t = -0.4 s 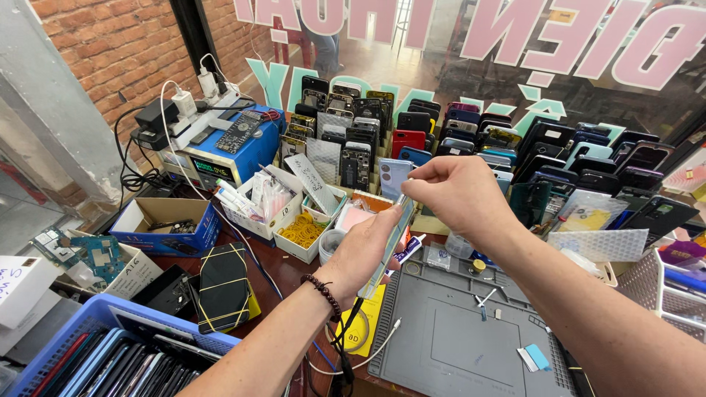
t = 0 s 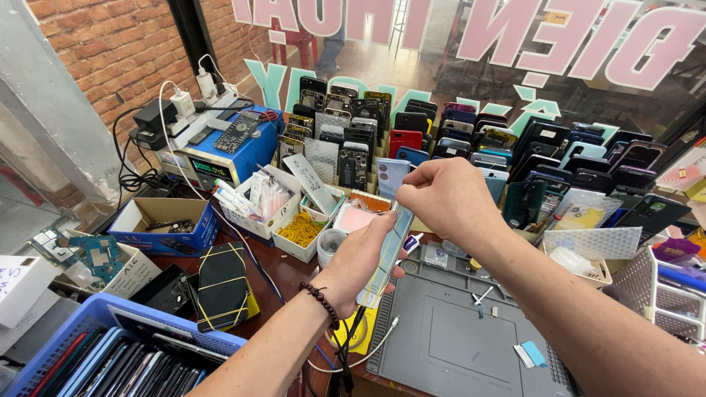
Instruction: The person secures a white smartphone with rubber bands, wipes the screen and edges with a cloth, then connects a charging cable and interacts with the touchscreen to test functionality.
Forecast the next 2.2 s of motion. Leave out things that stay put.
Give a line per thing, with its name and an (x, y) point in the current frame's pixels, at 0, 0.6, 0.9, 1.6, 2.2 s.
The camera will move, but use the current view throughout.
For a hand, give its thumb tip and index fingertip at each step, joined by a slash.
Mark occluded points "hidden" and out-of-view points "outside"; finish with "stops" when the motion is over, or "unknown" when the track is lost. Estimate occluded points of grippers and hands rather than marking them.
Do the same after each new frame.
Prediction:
white smartphone wrapped in rubber bands: (386, 256) (371, 225) (393, 234) (374, 229) (347, 227)
black charging cable: (353, 329) (371, 315) (404, 326) (387, 324) (390, 318)
left hand: (388, 214)/(406, 238) (362, 184)/(394, 213) (370, 216)/(383, 205) (392, 231)/(365, 208) (328, 181)/(353, 201)
right hand: (405, 195)/(409, 191) (409, 242)/(408, 237) (408, 262)/(397, 261) (386, 274)/(385, 274) (380, 285)/(376, 294)

